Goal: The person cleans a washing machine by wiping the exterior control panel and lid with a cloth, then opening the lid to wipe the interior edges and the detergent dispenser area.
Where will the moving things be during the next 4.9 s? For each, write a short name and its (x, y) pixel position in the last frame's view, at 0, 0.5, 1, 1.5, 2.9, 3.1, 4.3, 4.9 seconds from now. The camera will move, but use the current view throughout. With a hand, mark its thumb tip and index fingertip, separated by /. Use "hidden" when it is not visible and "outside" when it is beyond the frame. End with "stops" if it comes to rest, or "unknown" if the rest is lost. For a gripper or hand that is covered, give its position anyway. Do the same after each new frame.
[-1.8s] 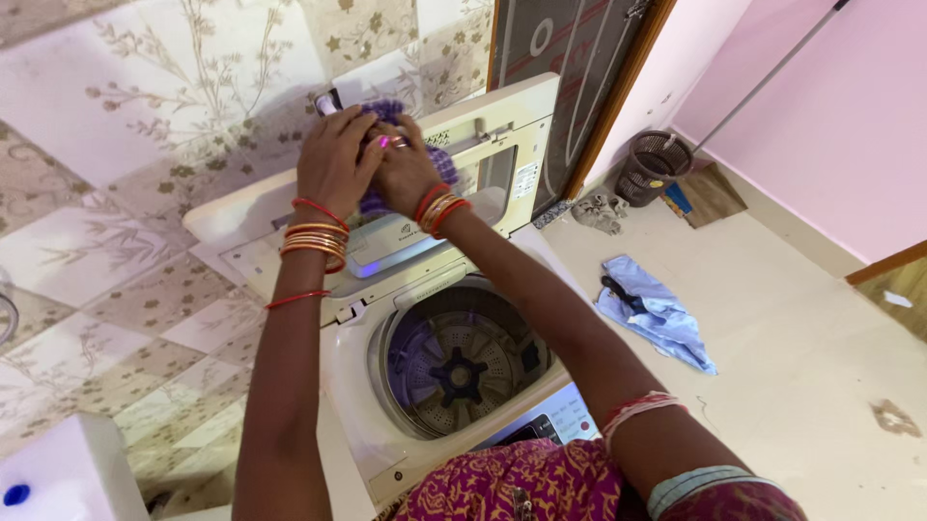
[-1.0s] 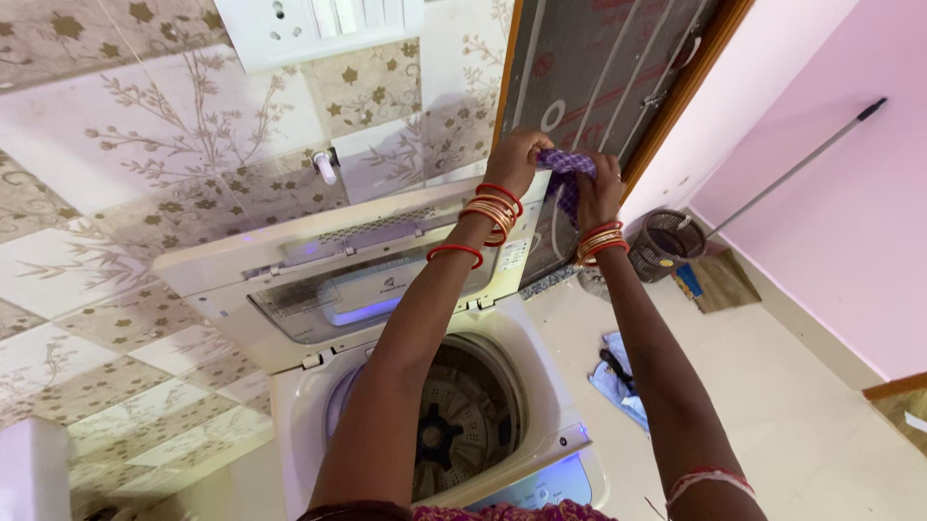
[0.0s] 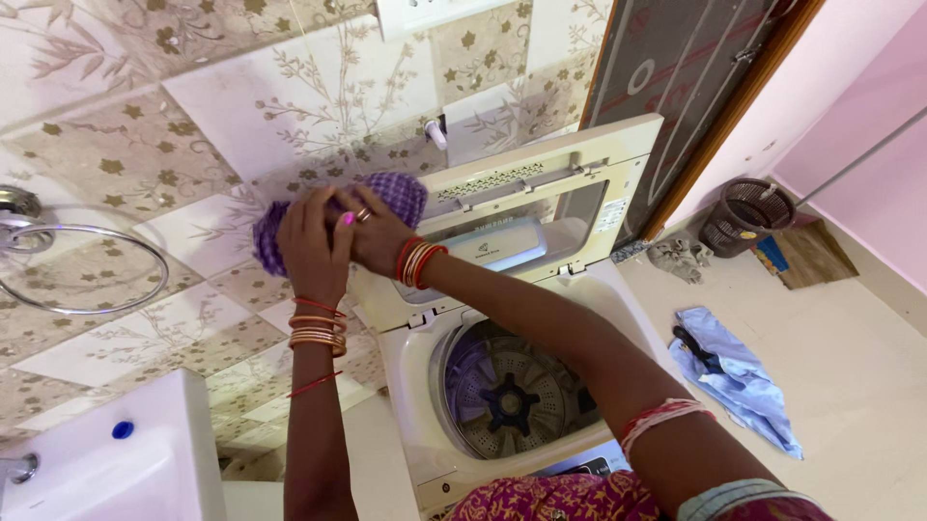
purple checkered cloth: (345, 214) (358, 237) (550, 190) (581, 198) (535, 273) (480, 295) (536, 213) (407, 265)
left hand: (350, 216)/(332, 190) (419, 241)/(396, 210) (597, 205)/(606, 164) (586, 217)/(581, 202) (518, 277)/(523, 267) (479, 304)/(474, 286) (526, 236)/(529, 221) (388, 288)/(379, 275)
right hand: (344, 252)/(319, 228) (423, 256)/(402, 245) (588, 192)/(590, 179) (600, 215)/(595, 201) (535, 285)/(534, 270) (501, 307)/(495, 288) (563, 225)/(557, 196) (415, 269)/(391, 253)

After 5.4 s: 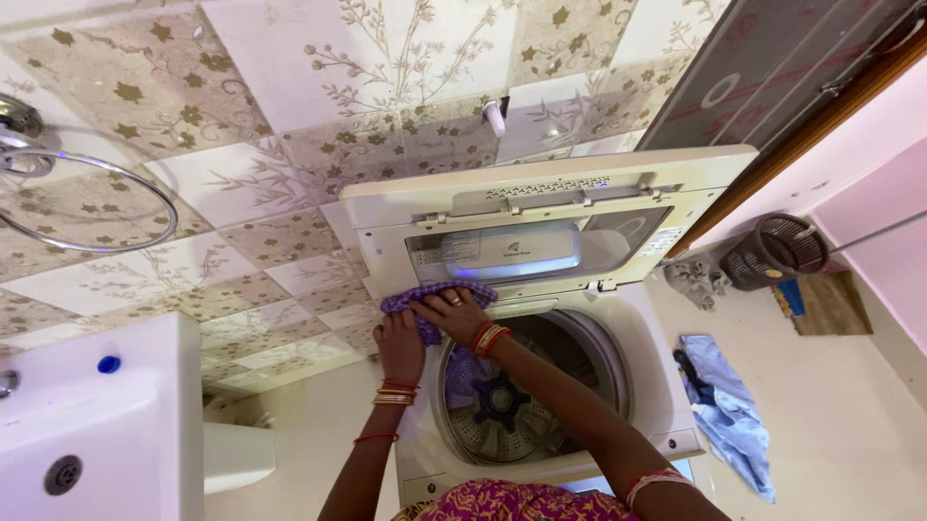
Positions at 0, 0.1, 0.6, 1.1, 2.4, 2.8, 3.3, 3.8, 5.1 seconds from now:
purple checkered cloth: (432, 305) (447, 304) (542, 288) (608, 300) (600, 308) (624, 363) (639, 415) (461, 425) (574, 410)
left hand: (411, 330)/(409, 316) (430, 331)/(425, 315) (523, 318)/(524, 300) (591, 327)/(593, 312) (616, 332)/(606, 317) (642, 401)/(634, 393) (602, 429)/(595, 421) (460, 469)/(456, 452) (566, 446)/(566, 429)
right hand: (448, 321)/(414, 304) (457, 320)/(429, 303) (541, 311)/(528, 301) (614, 318)/(598, 305) (621, 306)/(609, 296) (652, 373)/(635, 357) (634, 422)/(621, 407) (481, 465)/(473, 446) (606, 440)/(592, 417)

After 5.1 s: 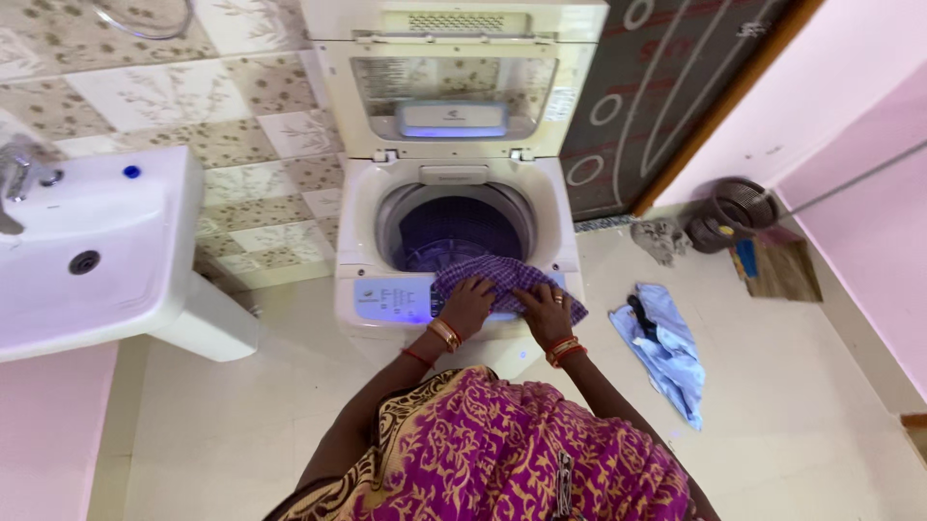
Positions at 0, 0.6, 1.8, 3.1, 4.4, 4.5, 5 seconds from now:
purple checkered cloth: (501, 284) (393, 281) (380, 203) (425, 214) (436, 207) (462, 218) (479, 227)
left hand: (489, 311)/(492, 299) (401, 328)/(395, 308) (390, 238)/(389, 200) (408, 226)/(413, 223) (426, 225)/(431, 219) (455, 226)/(459, 221) (467, 231)/(471, 228)
right hand: (525, 313)/(516, 292) (413, 306)/(403, 284) (403, 244)/(400, 209) (418, 233)/(432, 215) (454, 227)/(460, 207) (479, 232)/(489, 211) (500, 222)/(491, 220)

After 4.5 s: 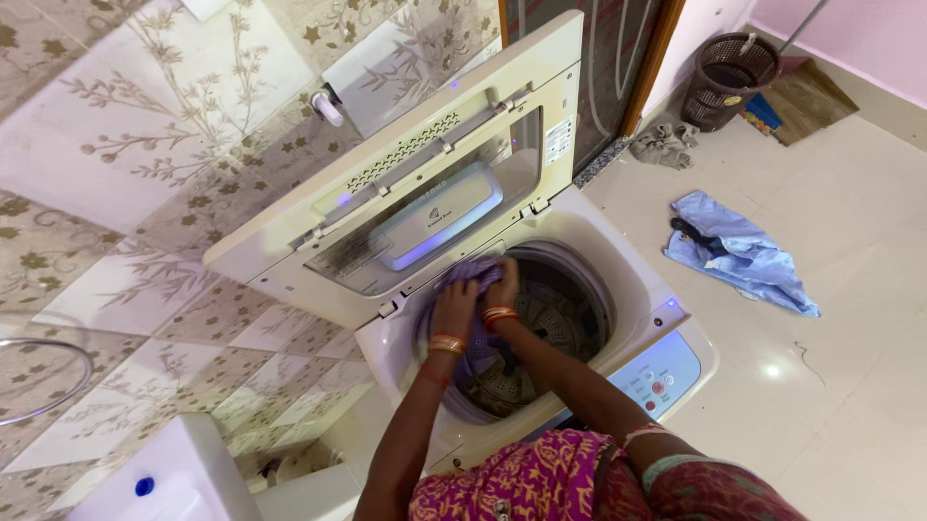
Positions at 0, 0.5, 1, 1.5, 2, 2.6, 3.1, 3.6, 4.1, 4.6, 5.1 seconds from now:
purple checkered cloth: (472, 284) (489, 273) (469, 381) (565, 321) (465, 326) (548, 374) (484, 387) (490, 407) (452, 421) (407, 368) (377, 320)
left hand: (471, 297)/(471, 290) (482, 286)/(483, 280) (481, 405)/(481, 402) (549, 333)/(545, 312) (487, 344)/(474, 333) (532, 389)/(546, 374) (458, 388)/(472, 376) (465, 437)/(478, 424) (471, 460)/(449, 443) (415, 397)/(392, 377) (381, 334)/(340, 315)
right hand: (495, 284)/(493, 260) (505, 255)/(496, 257) (491, 398)/(497, 402) (531, 300)/(539, 296) (473, 313)/(473, 307) (577, 354)/(576, 354) (507, 389)/(494, 387) (526, 383)/(506, 382) (483, 434)/(462, 440) (430, 379)/(403, 376) (393, 331)/(367, 318)

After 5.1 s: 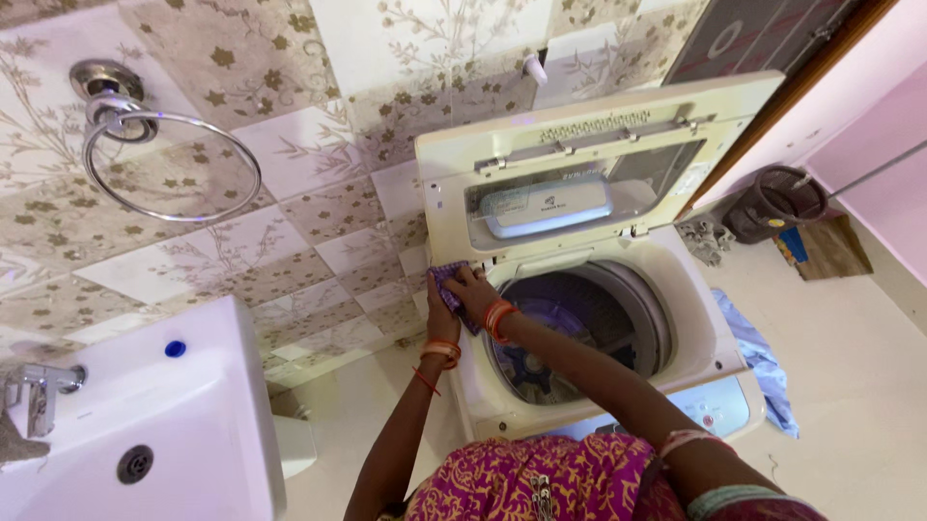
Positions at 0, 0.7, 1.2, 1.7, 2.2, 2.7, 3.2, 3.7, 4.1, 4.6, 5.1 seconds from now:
purple checkered cloth: (453, 288) (465, 363) (487, 410) (607, 384) (558, 400) (509, 392) (528, 396) (643, 364) (679, 347) (677, 351) (671, 331)
left hand: (452, 302)/(426, 269) (462, 397)/(437, 361) (492, 440)/(463, 418) (597, 417)/(593, 381) (584, 444)/(559, 405) (520, 426)/(493, 391) (533, 428)/(515, 396) (630, 386)/(622, 355) (674, 379)/(679, 346) (668, 379)/(678, 346) (664, 349)/(662, 327)
right hand: (461, 304)/(444, 282) (477, 379)/(452, 371) (504, 435)/(480, 441) (628, 414)/(606, 400) (585, 446)/(562, 410) (529, 418)/(506, 398) (546, 415)/(530, 397) (651, 382)/(635, 350) (699, 379)/(697, 356) (690, 381)/(691, 357) (684, 343)/(679, 327)

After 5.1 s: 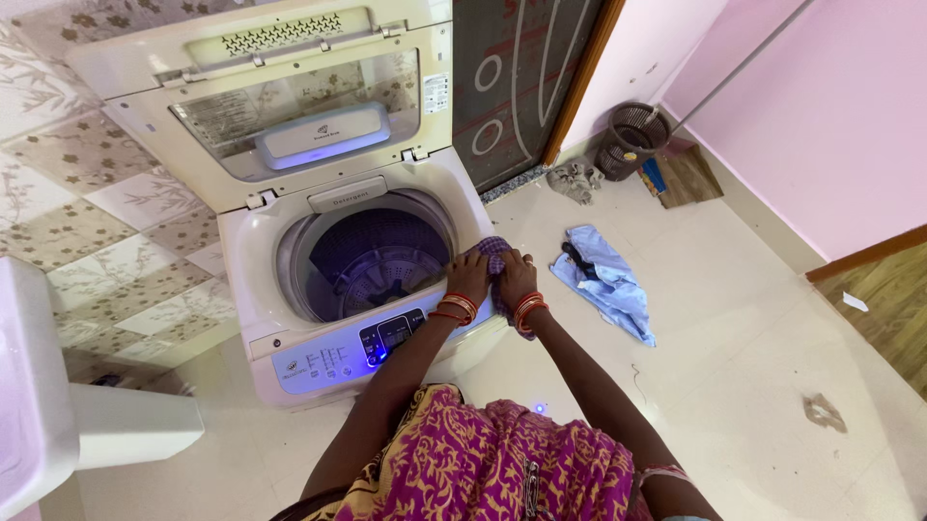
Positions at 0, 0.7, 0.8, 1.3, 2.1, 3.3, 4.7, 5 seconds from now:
purple checkered cloth: (494, 260) (481, 261) (486, 262) (499, 316) (312, 353) (329, 343) (297, 354) (305, 363)
left hand: (488, 279)/(485, 257) (474, 281)/(471, 260) (482, 287)/(483, 263) (480, 351)/(491, 322) (330, 404)/(307, 369) (341, 367)/(318, 342) (311, 376)/(284, 363) (320, 389)/(314, 374)
right hand: (506, 271)/(501, 256) (492, 272)/(489, 255) (503, 275)/(498, 256) (494, 351)/(511, 326) (344, 384)/(331, 356) (346, 355)/(337, 335) (291, 376)/(279, 356) (300, 393)/(305, 375)

